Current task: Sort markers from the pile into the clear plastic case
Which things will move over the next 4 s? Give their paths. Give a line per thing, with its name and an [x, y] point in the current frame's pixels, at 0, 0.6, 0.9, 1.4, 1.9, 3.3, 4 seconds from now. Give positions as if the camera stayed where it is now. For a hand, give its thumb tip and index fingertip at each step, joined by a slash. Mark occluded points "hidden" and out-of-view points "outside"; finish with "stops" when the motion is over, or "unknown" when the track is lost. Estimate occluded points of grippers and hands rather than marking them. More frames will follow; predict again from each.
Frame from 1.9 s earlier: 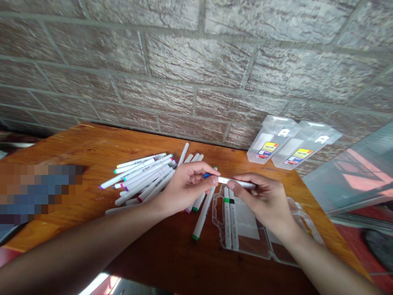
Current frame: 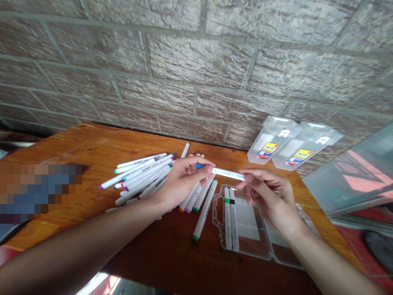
white marker with blue cap: [223, 173] [228, 183] [231, 188] [226, 177] [221, 172] [229, 168] [232, 170]
left hand: [216, 167]/[216, 169] [223, 183]/[221, 182] [225, 190]/[225, 189] [216, 172]/[217, 173] [208, 164]/[210, 165] [208, 163]/[218, 161] [215, 170]/[222, 164]
right hand: [247, 175]/[239, 171] [230, 187]/[232, 182] [226, 190]/[232, 189] [234, 181]/[232, 178] [245, 177]/[236, 171] [253, 164]/[248, 164] [255, 164]/[251, 165]

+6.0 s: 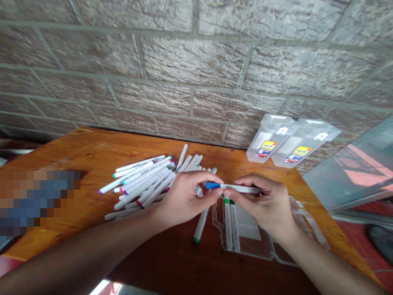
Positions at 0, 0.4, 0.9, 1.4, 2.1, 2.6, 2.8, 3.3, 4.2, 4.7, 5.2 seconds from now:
white marker with blue cap: [233, 188] [233, 188] [229, 181] [229, 177] [222, 171] [221, 171] [222, 170] [224, 170] [233, 173] stops
left hand: [221, 190]/[223, 189] [221, 190]/[223, 190] [220, 181]/[218, 178] [220, 175]/[218, 174] [210, 166]/[210, 167] [210, 165]/[209, 165] [210, 165]/[210, 165] [204, 162]/[211, 163] [219, 177]/[229, 168] [225, 184]/[235, 171] [224, 179]/[234, 173]
right hand: [226, 191]/[233, 187] [225, 191]/[233, 187] [231, 184]/[232, 180] [235, 181]/[233, 177] [245, 176]/[237, 167] [250, 176]/[239, 167] [251, 176]/[239, 166] [252, 174]/[241, 166] [250, 165]/[246, 165] stops

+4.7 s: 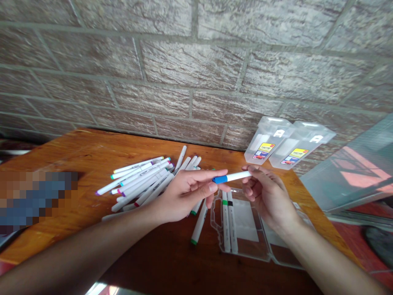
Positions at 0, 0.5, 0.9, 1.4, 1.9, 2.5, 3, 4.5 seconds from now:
white marker with blue cap: [233, 176] [233, 176] [232, 175] [231, 176] [230, 177] [233, 176] [232, 177] [231, 190]
left hand: [222, 185]/[233, 173] [222, 180]/[231, 174] [219, 176]/[227, 172] [218, 181]/[224, 173] [218, 182]/[221, 175] [218, 181]/[227, 174] [219, 185]/[225, 175] [221, 190]/[223, 190]
right hand: [248, 166]/[244, 168] [248, 167]/[244, 168] [253, 165]/[248, 167] [253, 166]/[247, 168] [253, 167]/[246, 169] [251, 165]/[247, 167] [251, 166]/[247, 168] [225, 194]/[232, 192]

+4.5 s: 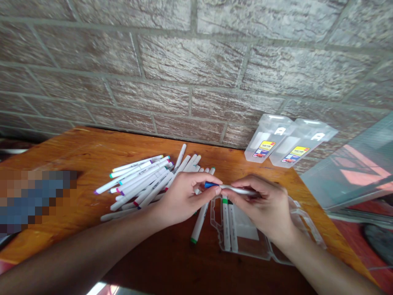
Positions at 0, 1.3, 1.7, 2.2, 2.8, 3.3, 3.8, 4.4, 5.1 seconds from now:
white marker with blue cap: [231, 188] [229, 190] [228, 189] [227, 187] [223, 180] [217, 174] [216, 173] [217, 170] [223, 167]
left hand: [221, 188]/[223, 189] [221, 190]/[226, 190] [222, 190]/[224, 187] [222, 188]/[224, 188] [215, 170]/[213, 179] [208, 164]/[207, 172] [204, 163]/[205, 168] [206, 162]/[205, 169] [208, 162]/[211, 165]
right hand: [225, 193]/[232, 191] [225, 194]/[227, 190] [224, 194]/[226, 189] [226, 191]/[225, 188] [229, 186]/[227, 182] [237, 181]/[231, 176] [240, 180]/[232, 173] [247, 177]/[236, 170] [247, 167]/[241, 165]

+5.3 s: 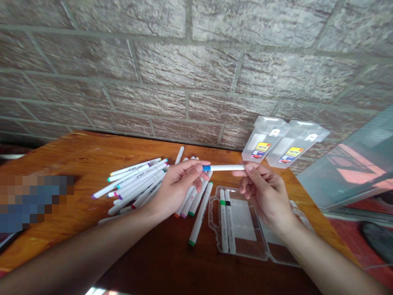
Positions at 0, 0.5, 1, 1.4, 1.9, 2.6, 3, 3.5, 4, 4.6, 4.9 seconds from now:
white marker with blue cap: [223, 168] [226, 170] [226, 172] [227, 176] [228, 174] [227, 178] [226, 184] [226, 184] [228, 188] stops
left hand: [205, 165]/[210, 164] [206, 176]/[217, 164] [208, 177]/[217, 168] [212, 183]/[221, 174] [214, 179]/[218, 172] [215, 180]/[213, 175] [216, 185]/[213, 183] [216, 184]/[215, 182] [214, 191]/[216, 191] stops
right hand: [246, 164]/[241, 166] [245, 163]/[240, 168] [243, 166]/[238, 167] [241, 166]/[236, 169] [246, 163]/[243, 167] [232, 178]/[235, 176] [225, 188]/[228, 184] [225, 188]/[228, 183] [223, 191]/[227, 188] [222, 193]/[228, 192] [222, 194]/[225, 192]

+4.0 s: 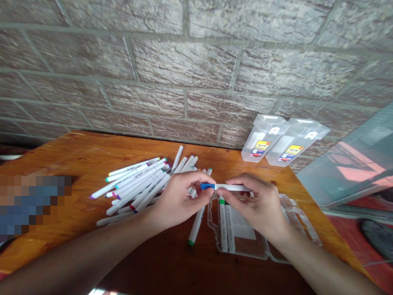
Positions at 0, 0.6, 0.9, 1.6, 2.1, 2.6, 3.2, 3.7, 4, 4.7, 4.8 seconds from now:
white marker with blue cap: [227, 187] [227, 188] [225, 188] [225, 188] [223, 181] [218, 176] [214, 172] stops
left hand: [212, 190]/[215, 190] [215, 192]/[217, 191] [214, 191]/[216, 191] [214, 190]/[217, 190] [211, 179]/[210, 178] [203, 169]/[206, 172] [200, 167]/[202, 167] stops
right hand: [222, 191]/[226, 187] [221, 192]/[227, 191] [221, 193]/[224, 191] [221, 193]/[224, 190] [224, 185]/[222, 180] [229, 181]/[226, 176] [237, 179]/[230, 172] [240, 177]/[232, 170] [241, 176]/[233, 169] stops

